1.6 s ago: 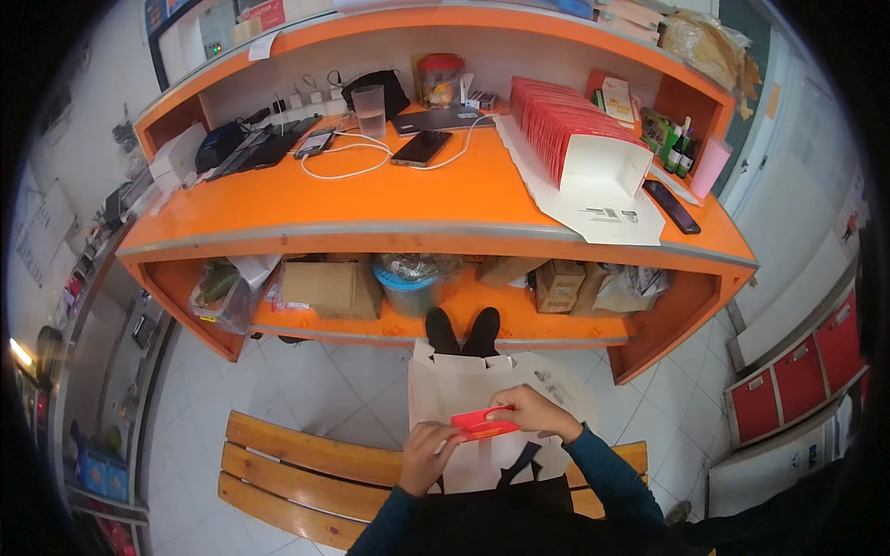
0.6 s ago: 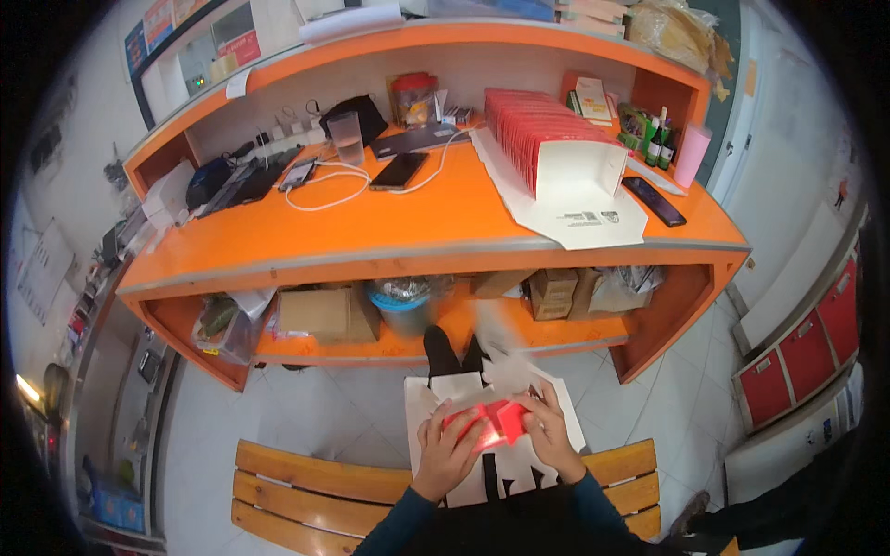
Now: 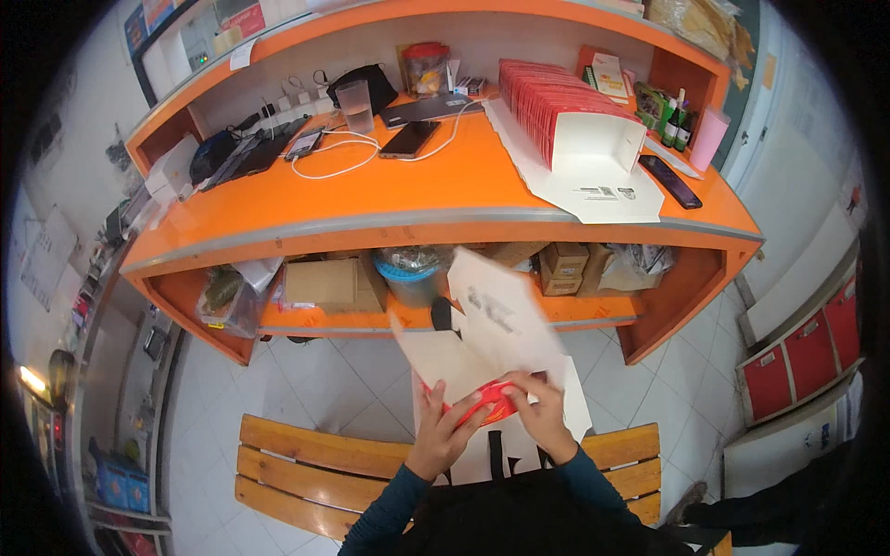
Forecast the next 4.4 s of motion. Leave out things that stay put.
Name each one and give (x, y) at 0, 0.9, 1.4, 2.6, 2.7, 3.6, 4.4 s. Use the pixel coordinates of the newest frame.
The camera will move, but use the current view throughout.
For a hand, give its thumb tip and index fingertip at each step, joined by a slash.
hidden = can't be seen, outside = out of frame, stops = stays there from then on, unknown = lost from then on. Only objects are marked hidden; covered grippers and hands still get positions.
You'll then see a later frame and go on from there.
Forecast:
red and white cardboard food box: (480, 354) (497, 347) (540, 329) (528, 337) (548, 341) (607, 355) (601, 172)
left hand: (467, 418)/(487, 409) (518, 421)/(524, 417) (519, 417)/(510, 377) (503, 363)/(506, 357) (517, 378)/(523, 367) (535, 430)/(514, 376) (559, 166)/(564, 125)
right hand: (504, 390)/(505, 376) (564, 374)/(552, 334) (565, 330)/(526, 317) (531, 406)/(547, 334) (530, 412)/(543, 337) (720, 365)/(705, 324) (653, 141)/(639, 154)

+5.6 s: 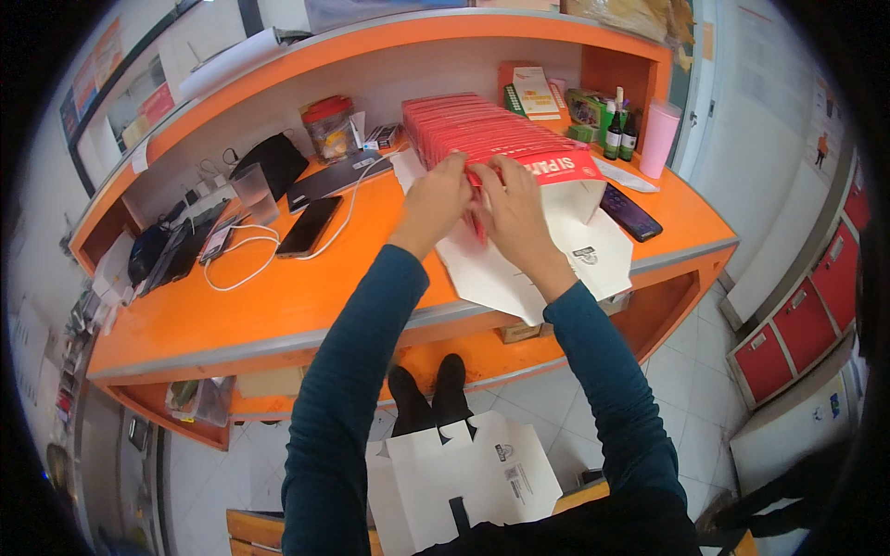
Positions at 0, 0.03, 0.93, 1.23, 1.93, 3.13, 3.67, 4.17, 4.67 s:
red and white cardboard food box: (545, 220) (544, 219) (500, 229) (503, 217) (509, 216) (498, 215) stops
red and white cardboard food box: (466, 480) (466, 480) (466, 480) (466, 480) (466, 480) (450, 489) (455, 483) (438, 498) (432, 478)
left hand: (463, 179)/(459, 158) (458, 179)/(454, 159) (420, 200)/(437, 160) (428, 182)/(432, 159) (459, 243)/(428, 197) (395, 535)/(389, 525) (431, 527)/(429, 518) (438, 534)/(421, 515) (438, 535)/(443, 525)
right hand: (477, 198)/(478, 165) (480, 199)/(484, 163) (545, 185)/(553, 181) (533, 182)/(549, 137) (551, 229)/(559, 184) (455, 507)/(454, 509) (437, 510)/(434, 507) (480, 512)/(487, 481) (455, 511)/(459, 495)

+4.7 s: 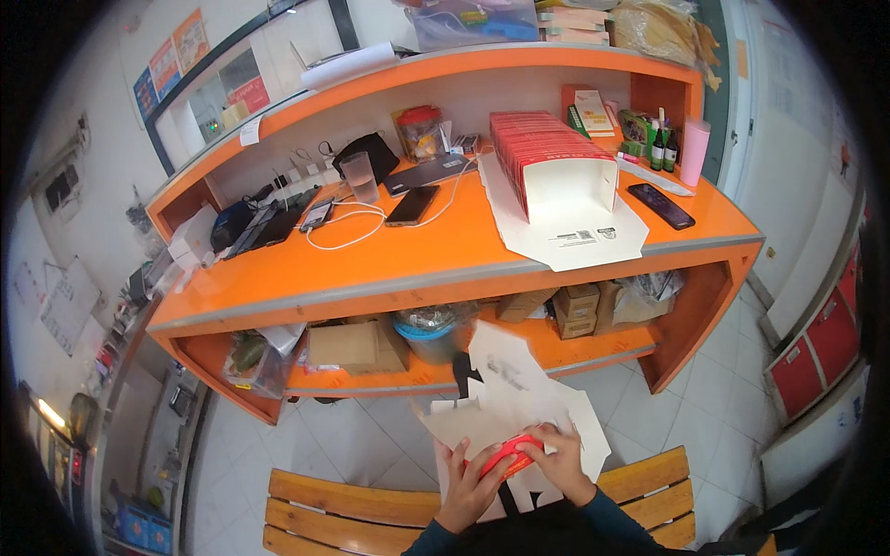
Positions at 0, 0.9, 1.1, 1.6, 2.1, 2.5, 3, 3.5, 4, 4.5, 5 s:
red and white cardboard food box: (503, 417) (517, 412) (556, 408) (541, 397) (507, 400) (577, 367) (598, 205) (579, 217) (584, 218) (578, 213) (593, 207)
left hand: (500, 478)/(510, 460) (536, 483)/(539, 467) (548, 495)/(511, 451) (533, 452)/(508, 418) (478, 464)/(466, 450) (545, 473)/(530, 422) (543, 199)/(550, 163) (532, 204)/(544, 184) (539, 200)/(552, 186) (536, 195)/(546, 182) (521, 172)/(522, 153)
right hand: (522, 446)/(527, 431) (570, 434)/(558, 401) (564, 414)/(548, 394) (533, 427)/(518, 410) (534, 462)/(539, 431) (585, 451)/(593, 400) (665, 146)/(641, 166) (629, 183)/(620, 194) (633, 189)/(625, 192) (628, 186)/(619, 192) (541, 199)/(544, 177)

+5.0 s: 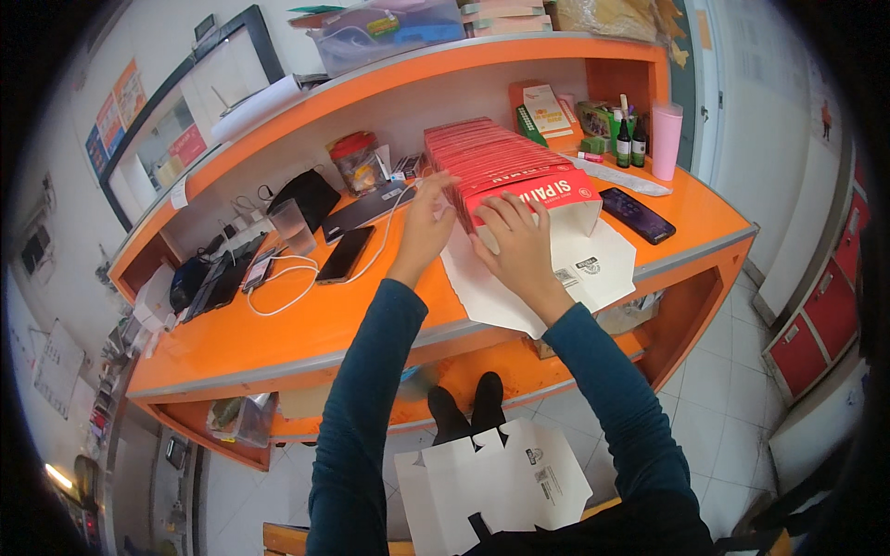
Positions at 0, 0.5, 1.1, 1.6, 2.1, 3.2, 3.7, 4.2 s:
red and white cardboard food box: (545, 239) (547, 239) (534, 242) (520, 236) stops
red and white cardboard food box: (494, 486) (494, 486) (494, 486) (494, 486) (494, 486) (496, 485) (486, 480) (499, 469)
left hand: (454, 206)/(454, 181) (468, 212)/(467, 187) (481, 219)/(466, 189) (455, 214)/(448, 185) (484, 255)/(456, 215) (432, 552)/(433, 550) (439, 518)/(436, 514) (453, 522)/(447, 506)
right hand: (480, 238)/(479, 211) (487, 232)/(485, 209) (577, 187)/(585, 178) (555, 191)/(557, 160) (563, 227)/(565, 198) (498, 541)/(498, 537) (469, 509)/(459, 504) (525, 514)/(542, 492)

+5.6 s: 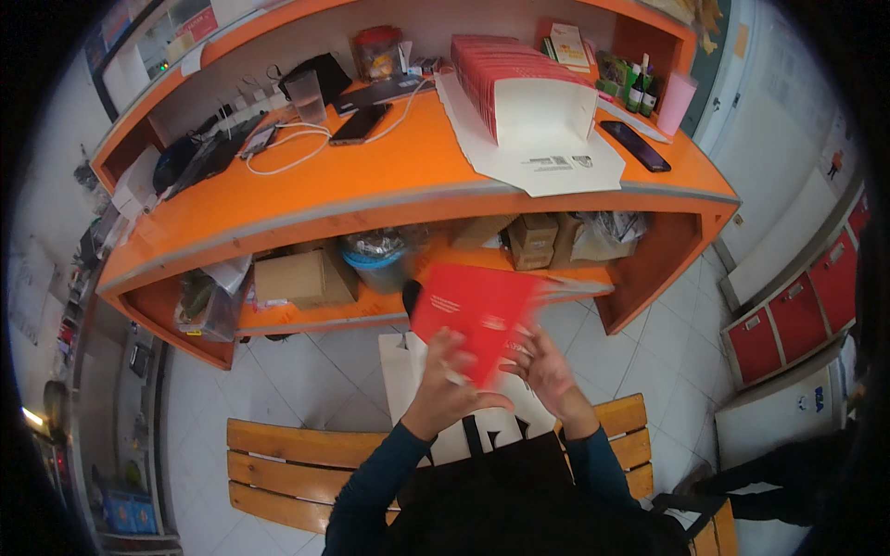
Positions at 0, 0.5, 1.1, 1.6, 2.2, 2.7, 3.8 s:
red and white cardboard food box: (476, 317) (530, 314) (516, 273) (526, 288) (632, 114) (551, 137) (560, 127)
left hand: (498, 402)/(466, 355) (513, 400)/(501, 358) (476, 344)/(464, 308) (488, 352)/(481, 344) (569, 170)/(570, 100) (493, 126)/(506, 91) (488, 100)/(494, 80)
right hand: (520, 381)/(517, 325) (553, 307)/(512, 292) (499, 359)/(483, 327) (515, 379)/(521, 319) (721, 112)/(689, 108) (611, 102)/(596, 123) (505, 110)/(509, 90)

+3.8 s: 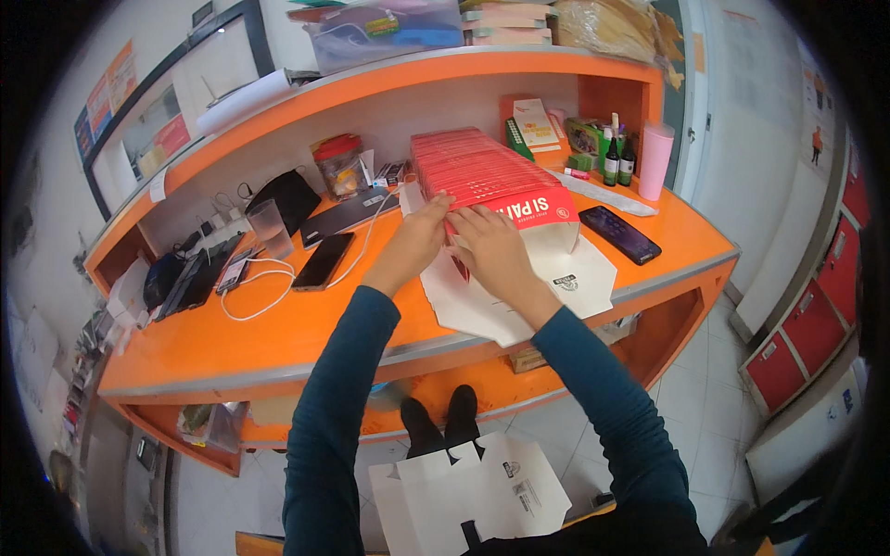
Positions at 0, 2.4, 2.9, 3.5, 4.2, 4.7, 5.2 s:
red and white cardboard food box: (476, 493) (459, 479) (451, 468) (472, 467) (442, 482) (465, 458) (478, 437)
left hand: (443, 227)/(448, 200) (411, 525)/(404, 521) (427, 525)/(414, 506) (454, 548)/(455, 532) (371, 497)/(365, 471) (478, 553)/(450, 538) (471, 519)/(438, 481)
right hand: (462, 239)/(464, 213) (448, 509)/(446, 506) (501, 549)/(517, 537) (484, 502)/(489, 487) (492, 535)/(494, 513) (486, 480)/(471, 458) (468, 484)/(439, 470)

